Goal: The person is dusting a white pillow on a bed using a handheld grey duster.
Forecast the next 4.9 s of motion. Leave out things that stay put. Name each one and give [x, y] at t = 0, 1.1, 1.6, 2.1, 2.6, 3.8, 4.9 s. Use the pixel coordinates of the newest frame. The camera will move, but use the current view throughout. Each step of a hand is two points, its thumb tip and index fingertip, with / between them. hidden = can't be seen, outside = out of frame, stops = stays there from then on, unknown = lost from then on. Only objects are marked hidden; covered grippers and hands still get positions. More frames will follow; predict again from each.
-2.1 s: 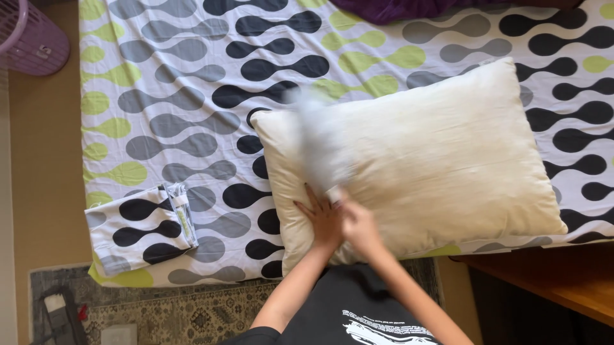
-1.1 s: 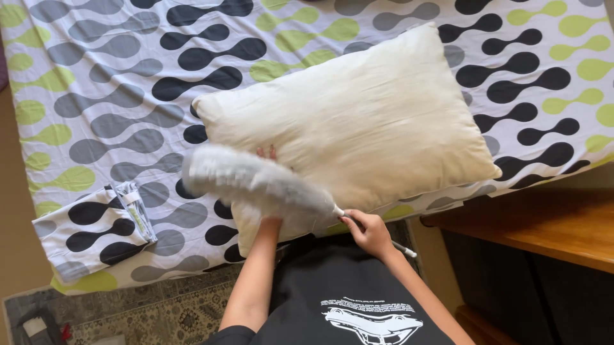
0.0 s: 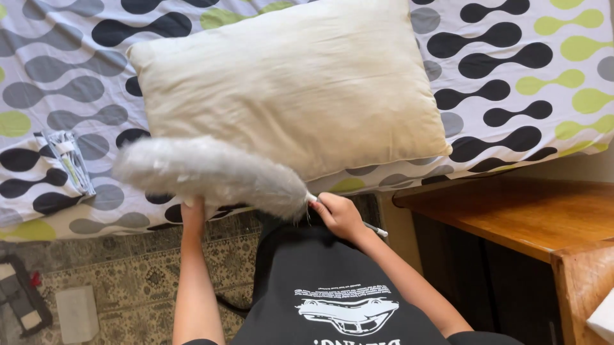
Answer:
grey fluffy duster: [235, 178] [483, 136] [213, 107] [368, 102] [484, 138] [331, 116] [182, 220]
white pillow: [288, 98] [291, 87] [281, 63] [264, 60] [268, 43] [261, 105] [241, 116]
left hand: [200, 193]/[189, 195] [129, 112]/[158, 90] [136, 87]/[166, 70] [133, 79]/[165, 62] [105, 47]/[142, 31] [208, 195]/[210, 192] [200, 210]/[205, 213]
right hand: [313, 204]/[324, 209] [427, 193]/[416, 203] [290, 166]/[287, 163] [331, 183]/[331, 183] [418, 194]/[405, 193] [307, 184]/[315, 175] [245, 232]/[247, 229]

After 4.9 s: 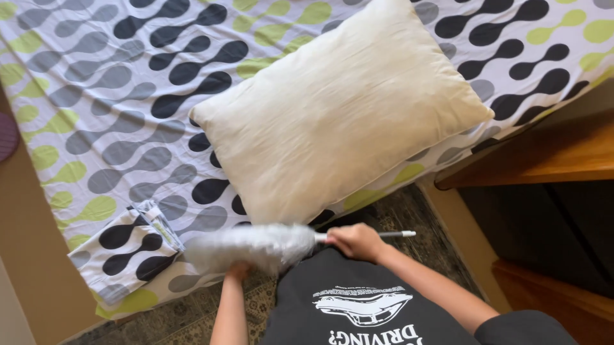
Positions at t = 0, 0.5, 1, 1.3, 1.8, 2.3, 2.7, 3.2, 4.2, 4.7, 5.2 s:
grey fluffy duster: [269, 246] [294, 173] [183, 211] [130, 195] [255, 170] [306, 168] [189, 157] [271, 87] [392, 140] [430, 133] [445, 118]
left hand: [266, 239]/[270, 241] [265, 236]/[266, 232] [270, 240]/[265, 231] [204, 246]/[211, 232] [251, 220]/[246, 217] [280, 219]/[275, 206] [220, 210]/[218, 205] [352, 160]/[337, 137] [328, 144]/[282, 131] stops
right hand: [332, 240]/[332, 237] [348, 223]/[346, 217] [304, 257]/[290, 237] [335, 193]/[328, 185] [368, 190]/[365, 186] [379, 175]/[374, 172] [377, 172]/[371, 171] [334, 132]/[338, 112] [442, 162]/[440, 148] [466, 168]/[464, 153] [468, 162]/[470, 156]

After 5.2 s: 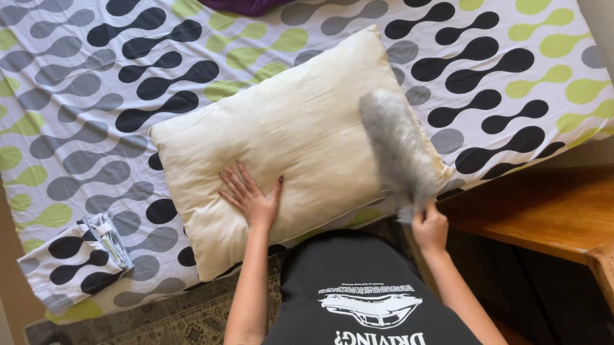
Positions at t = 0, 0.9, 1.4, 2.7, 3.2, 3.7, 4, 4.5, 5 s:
grey fluffy duster: [403, 161] [453, 169] [463, 178] [451, 177] [450, 168] [443, 167] [443, 171] [427, 162] [461, 177]
left hand: [281, 182]/[236, 167] [355, 131]/[353, 115] [354, 127]/[349, 122] [361, 124]/[356, 121] [342, 105]/[337, 111] [363, 128]/[355, 119] [352, 124]/[347, 128] [288, 132]/[288, 137] [261, 174]/[227, 161]
right hand: [420, 209]/[424, 202] [458, 203]/[458, 205] [467, 217]/[466, 218] [460, 219]/[459, 219] [461, 207]/[459, 206] [455, 208]/[454, 205] [456, 213]/[455, 211] [439, 204]/[439, 200] [450, 201]/[452, 204]

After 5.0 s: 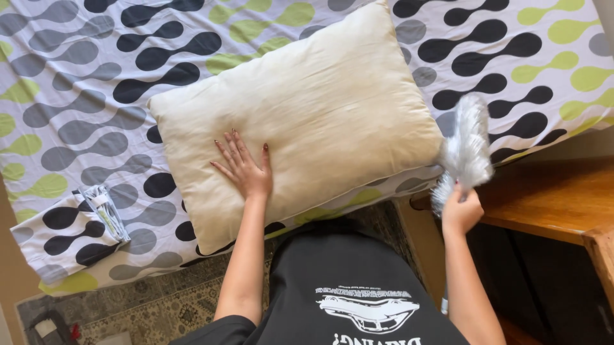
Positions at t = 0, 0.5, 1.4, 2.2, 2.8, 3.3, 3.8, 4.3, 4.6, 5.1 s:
grey fluffy duster: [467, 158] [373, 146] [338, 144] [358, 156] [396, 164] [353, 162] [417, 96] [499, 124] [397, 149] [409, 155]
left hand: [266, 146]/[233, 132] [254, 146]/[235, 129] [208, 181]/[190, 176] [230, 160]/[207, 147] [232, 168]/[206, 150] [264, 149]/[238, 136] [299, 149]/[275, 131] stops
right hand: [454, 182]/[456, 185] [389, 190]/[392, 186] [369, 185]/[373, 174] [383, 195]/[386, 191] [410, 203]/[414, 200] [402, 193]/[406, 186] [425, 147]/[424, 168] [494, 145]/[490, 157] [444, 175]/[446, 170] [458, 186]/[455, 175]

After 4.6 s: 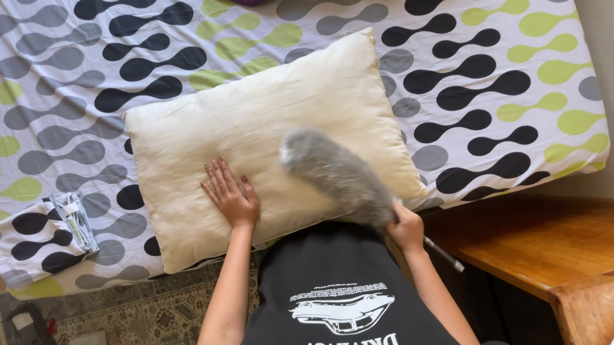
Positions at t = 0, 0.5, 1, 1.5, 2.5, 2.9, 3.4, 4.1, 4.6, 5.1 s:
grey fluffy duster: [347, 179] [359, 185] [373, 177] [401, 164] [240, 180] [406, 115] [395, 119] [401, 130] [399, 128] [401, 124]
left hand: [244, 179]/[221, 161] [242, 178]/[220, 161] [242, 178]/[220, 160] [245, 175]/[222, 160] [248, 182]/[225, 163] [249, 183]/[227, 164] [247, 178]/[226, 160] [308, 96]/[279, 98] [281, 94]/[281, 107] [302, 97]/[271, 100]
right hand: [392, 209]/[395, 203] [405, 221]/[403, 209] [400, 226]/[403, 213] [402, 207]/[407, 205] [294, 189]/[292, 185] [398, 147]/[397, 155] [392, 148]/[390, 157] [401, 158]/[397, 162] [398, 156]/[396, 160] [400, 160]/[397, 167]

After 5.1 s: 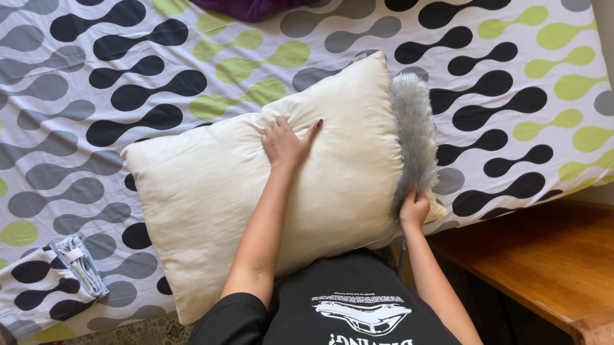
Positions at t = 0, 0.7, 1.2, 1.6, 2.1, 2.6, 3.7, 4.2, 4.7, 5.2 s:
grey fluffy duster: [416, 146] [418, 148] [419, 144] [353, 118] [208, 289] [245, 149] [167, 158] [261, 210] [319, 188] [423, 222]
left hand: [317, 123]/[284, 125] [270, 115]/[273, 120] [201, 168]/[204, 171] [141, 301]/[116, 306] [202, 270]/[203, 265] [199, 271]/[210, 276] [204, 265]/[208, 269] [202, 262]/[207, 267] [169, 262]/[148, 250] [199, 227]/[168, 222]
right hand: [414, 184]/[410, 188] [416, 183]/[412, 185] [418, 178]/[416, 175] [365, 159]/[368, 166] [249, 270]/[250, 267] [264, 185]/[268, 179] [191, 199]/[195, 190] [312, 236]/[302, 227] [325, 239]/[328, 229] [410, 245]/[411, 247]

